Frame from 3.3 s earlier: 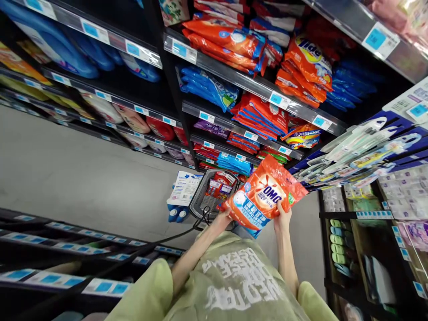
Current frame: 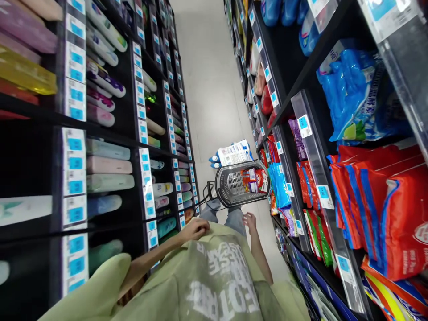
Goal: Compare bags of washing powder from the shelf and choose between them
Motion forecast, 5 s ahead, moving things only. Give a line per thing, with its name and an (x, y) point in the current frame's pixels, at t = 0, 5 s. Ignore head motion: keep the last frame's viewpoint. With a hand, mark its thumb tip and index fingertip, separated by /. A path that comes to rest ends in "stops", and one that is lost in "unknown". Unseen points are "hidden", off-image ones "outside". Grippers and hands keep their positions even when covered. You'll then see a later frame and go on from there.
purple and orange Tide washing powder bag: (298, 138) outside
right hand: (245, 209)/(245, 212) outside

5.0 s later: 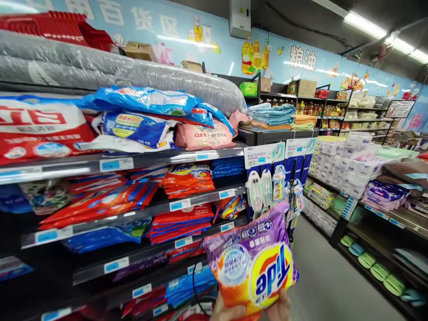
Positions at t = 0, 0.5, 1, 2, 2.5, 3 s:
purple and orange Tide washing powder bag: (253, 263) (289, 186) (281, 205) (283, 231) (267, 221) (291, 226)
right hand: (280, 286)/(264, 272) (306, 214)/(300, 202) (302, 226)/(298, 217) unknown

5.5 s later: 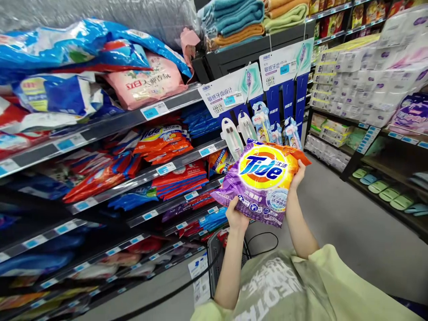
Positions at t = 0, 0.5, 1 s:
purple and orange Tide washing powder bag: (261, 181) (257, 185) (251, 188)
left hand: (237, 196)/(238, 190) (223, 196)/(235, 189) (211, 200)/(222, 190)
right hand: (298, 160)/(291, 154) (291, 160)/(280, 154) unknown

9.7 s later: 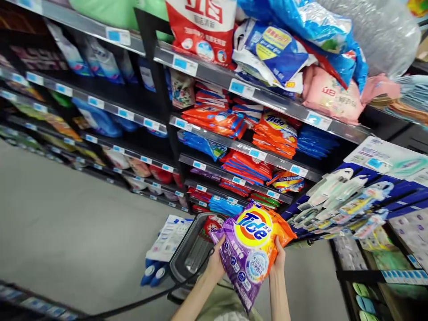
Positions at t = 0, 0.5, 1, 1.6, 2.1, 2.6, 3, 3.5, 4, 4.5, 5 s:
purple and orange Tide washing powder bag: (251, 245) (219, 256) (204, 267) (185, 254) (197, 221) (203, 234) (201, 207) (201, 177) (209, 168) (206, 166) (205, 166)
left hand: (231, 236)/(236, 232) (188, 236)/(207, 245) (173, 276)/(190, 249) (171, 256)/(174, 243) (181, 205)/(181, 205) (191, 231)/(190, 230) (185, 215)/(186, 207) (187, 178)/(187, 169) (204, 171)/(202, 163) (198, 165)/(202, 164) (200, 173)/(201, 166)
right hand: (275, 236)/(268, 231) (254, 237)/(246, 233) (231, 264)/(234, 248) (210, 245)/(216, 237) (216, 240)/(216, 228) (222, 241)/(223, 233) (217, 214)/(222, 210) (213, 182)/(217, 180) (214, 167)/(214, 168) (212, 177)/(213, 170) (205, 183)/(211, 175)

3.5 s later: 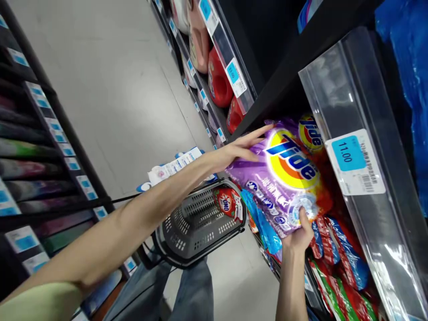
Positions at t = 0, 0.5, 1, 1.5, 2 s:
purple and orange Tide washing powder bag: (284, 174) (303, 153) (302, 145) (304, 145) (299, 147)
left hand: (261, 159)/(275, 129) (289, 150)/(300, 132) (291, 131)/(297, 131) (280, 148)/(293, 136) (227, 249)/(242, 244)
right hand: (297, 206)/(299, 194) (318, 165)/(309, 159) (294, 176)/(306, 164) (275, 181)/(294, 173) (264, 184)/(279, 179)

